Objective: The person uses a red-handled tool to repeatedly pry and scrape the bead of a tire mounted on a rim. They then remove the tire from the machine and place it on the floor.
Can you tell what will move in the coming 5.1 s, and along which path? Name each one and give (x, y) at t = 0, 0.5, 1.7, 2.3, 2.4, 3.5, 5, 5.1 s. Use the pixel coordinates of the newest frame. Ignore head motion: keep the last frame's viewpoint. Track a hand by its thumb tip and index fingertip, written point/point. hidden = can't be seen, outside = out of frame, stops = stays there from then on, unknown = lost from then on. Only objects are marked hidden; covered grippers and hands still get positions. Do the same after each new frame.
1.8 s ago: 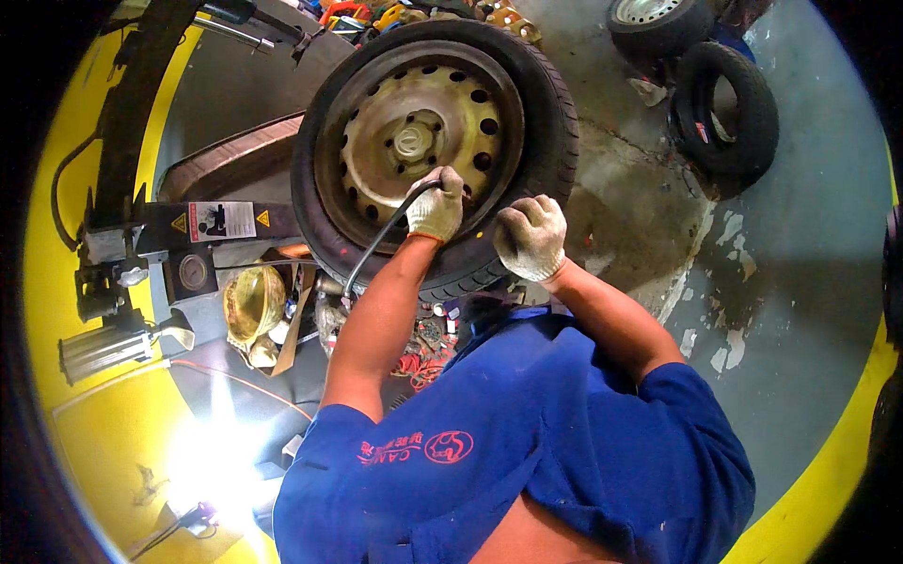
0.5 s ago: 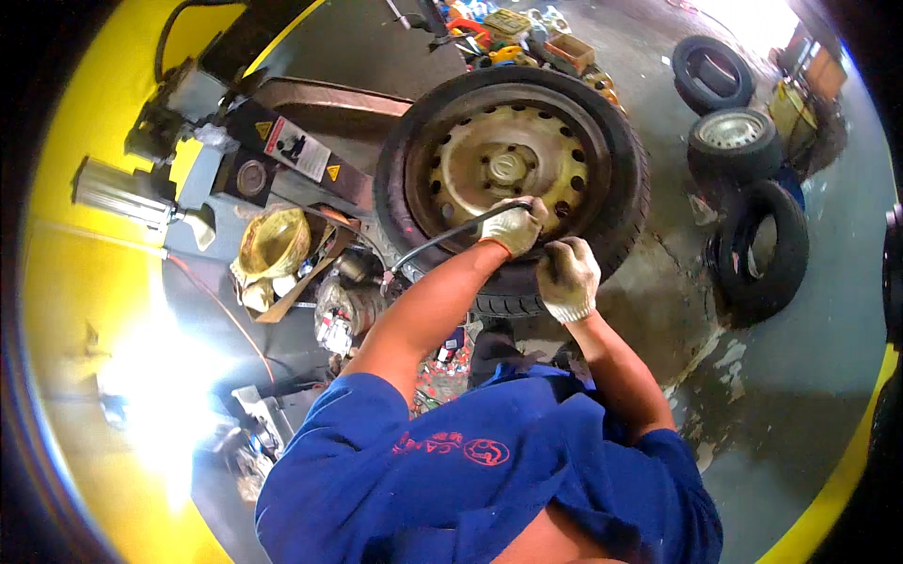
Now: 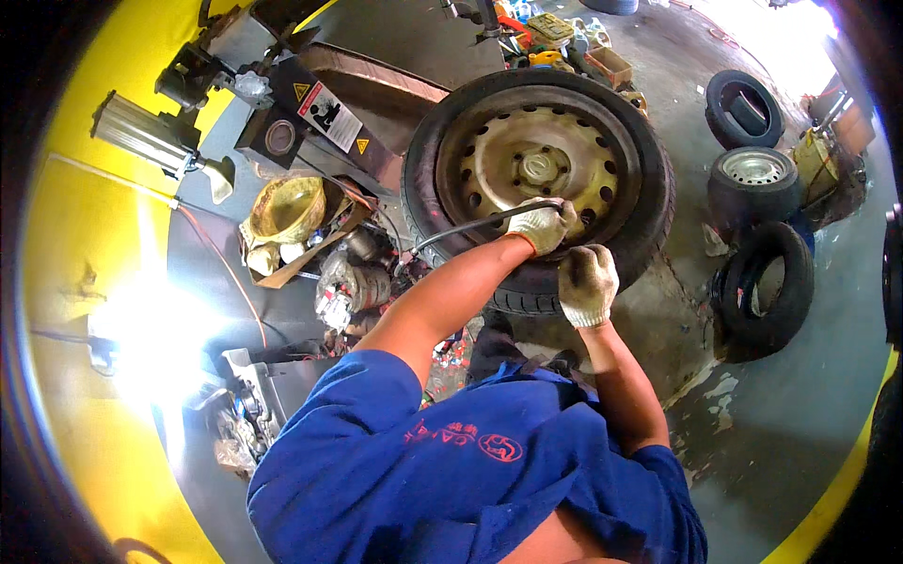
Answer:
black air hose with metal chuck: (480, 223) (489, 222) (465, 176) (484, 215) (483, 219) (492, 220) stops
left hand: (569, 204)/(560, 213) (573, 204)/(563, 214) (524, 191)/(507, 196) (554, 209)/(545, 215) (560, 208)/(550, 216) (289, 449)/(290, 452) (295, 458)/(291, 460) (290, 462)/(283, 463)
right hand: (569, 260)/(575, 253) (565, 266)/(568, 257) (544, 263)/(559, 261) (554, 268)/(564, 262) (557, 266)/(565, 261) (579, 225)/(593, 217) (284, 442)/(281, 438) (326, 421)/(320, 418)

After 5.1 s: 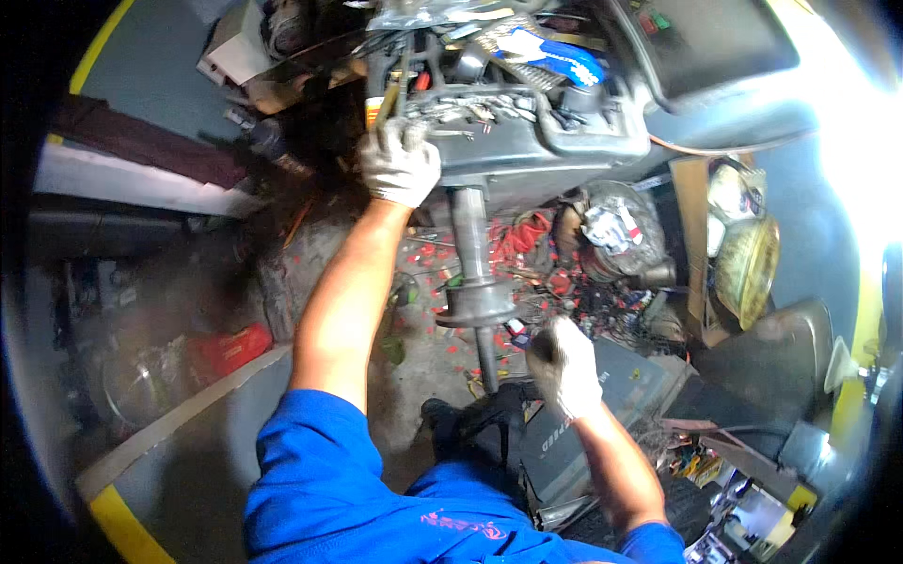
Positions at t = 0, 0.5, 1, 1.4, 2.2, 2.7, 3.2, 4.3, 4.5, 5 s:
red-handled valve tool: (422, 82) (511, 267) (578, 439) (600, 509) outside outside outside outside stops
left hand: (422, 139)/(424, 126) (420, 71)/(392, 63) unknown
right hand: (533, 354)/(541, 341) (528, 528)/(534, 522) (504, 535)/(512, 525) (565, 558)/(575, 556) outside outside outside outside stops

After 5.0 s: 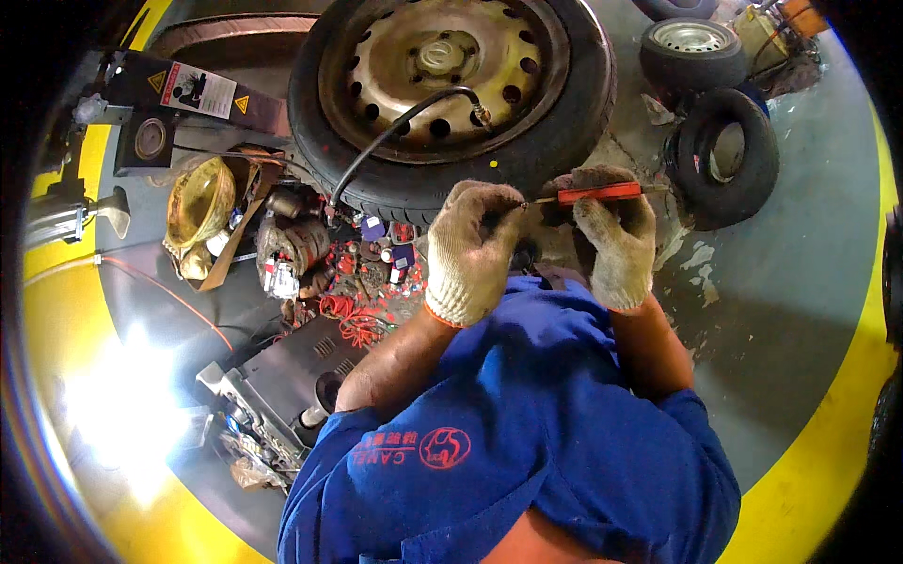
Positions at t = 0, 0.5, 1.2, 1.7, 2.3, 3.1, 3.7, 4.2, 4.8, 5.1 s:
black air hose with metal chuck: (395, 125) (395, 125) (395, 125) (395, 125) (395, 125) (395, 125) (392, 134) (398, 139) (398, 140) (410, 137)
red-handled valve tool: (598, 193) (593, 190) (594, 202) (599, 199) (591, 202) (582, 196) (583, 108) (581, 113) (579, 114) (590, 112)
left hand: (515, 214)/(512, 204) (514, 213)/(511, 201) (515, 212)/(513, 202) (519, 212)/(517, 201) (516, 218)/(512, 207) (508, 211)/(503, 201) (480, 89)/(469, 95) (486, 96)/(483, 97) stops
right hand: (579, 204)/(582, 171) (571, 204)/(567, 175) (566, 198)/(552, 186) (581, 191)/(559, 183) (568, 202)/(555, 189) (551, 193)/(545, 183) (559, 100)/(554, 96) stops

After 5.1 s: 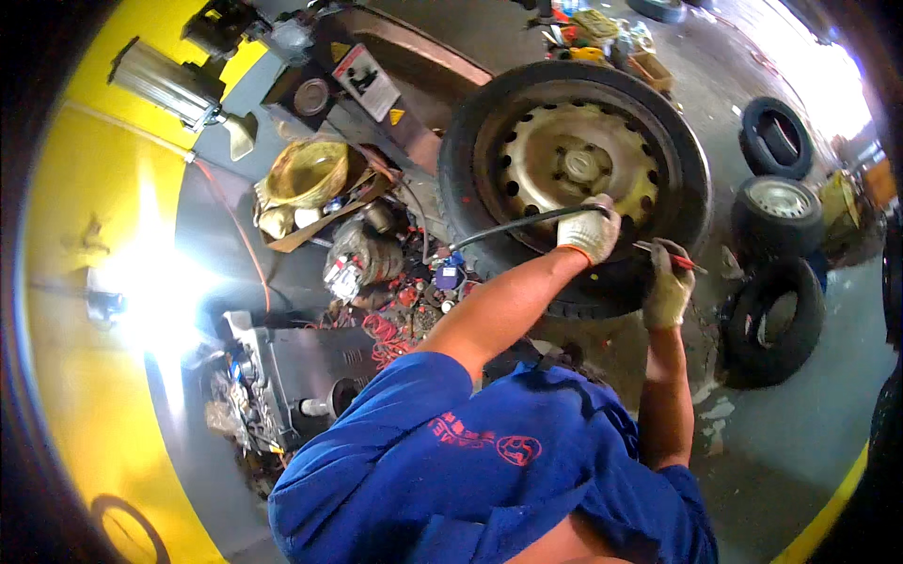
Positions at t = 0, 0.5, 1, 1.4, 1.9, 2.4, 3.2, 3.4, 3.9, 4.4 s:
red-handled valve tool: (676, 258) (672, 257) (657, 258) (656, 256) (657, 252) (662, 256) (676, 269) (677, 269) (677, 267) (658, 245)
right hand: (655, 246)/(653, 240) (654, 249)/(653, 241) (635, 250)/(636, 244) (635, 246)/(633, 243) (636, 245)/(634, 241) (645, 250)/(643, 245) (658, 260)/(656, 247) (658, 260)/(657, 248) (656, 259)/(655, 248) (634, 238)/(639, 233)

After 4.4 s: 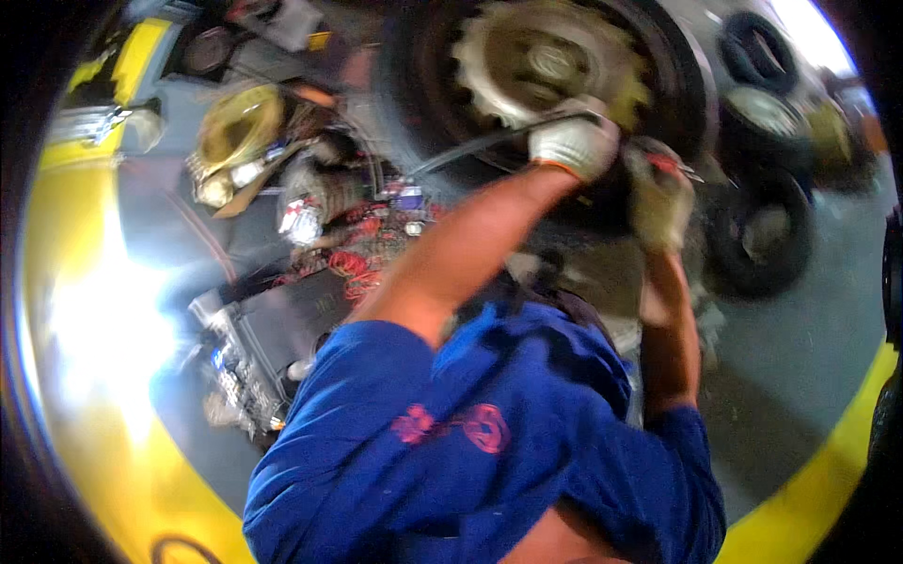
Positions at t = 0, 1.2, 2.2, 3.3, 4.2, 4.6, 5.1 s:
black air hose with metal chuck: (494, 138) (489, 133) (459, 171) stops
red-handled valve tool: (660, 164) hidden (581, 138) (588, 144) stops
left hand: (602, 120)/(594, 119) (590, 116)/(590, 95) (501, 125)/(487, 115) stops
right hand: (633, 155)/(637, 148) (608, 115)/(606, 107) (586, 129)/(581, 120) (582, 125)/(576, 115) (595, 127)/(579, 111) (598, 128)/(593, 117) (611, 124)/(599, 118)

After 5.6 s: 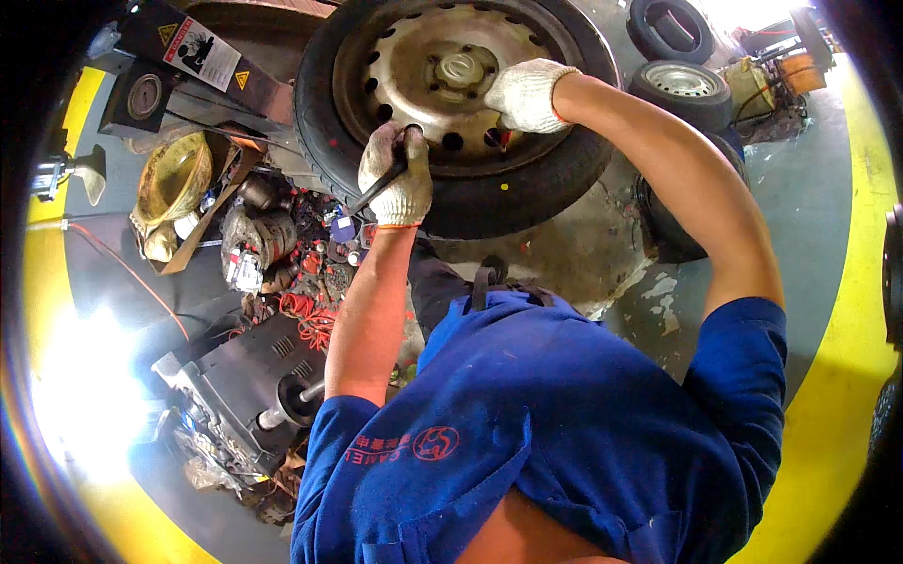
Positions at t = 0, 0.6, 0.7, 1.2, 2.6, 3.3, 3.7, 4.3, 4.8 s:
black air hose with metal chuck: (381, 183) (378, 179) (375, 178) (384, 168) (457, 185) (443, 189) (429, 167) stops
red-handled valve tool: (504, 134) (506, 135) (508, 135) (563, 41) (591, 156) (569, 165) (538, 145) (532, 142) (527, 141)
left hand: (414, 132)/(404, 130) (413, 134)/(404, 129) (419, 134)/(408, 131) (438, 132)/(434, 136) (528, 125)/(514, 140) (528, 137)/(521, 144) (505, 127)/(489, 136) stops
right hand: (512, 116)/(509, 111) (514, 119)/(511, 110) (514, 120)/(512, 107) (579, 65)/(568, 57) (577, 163)/(591, 149) (547, 169)/(561, 160) (531, 153)/(549, 146) (528, 152)/(544, 148) (525, 155)/(541, 146)

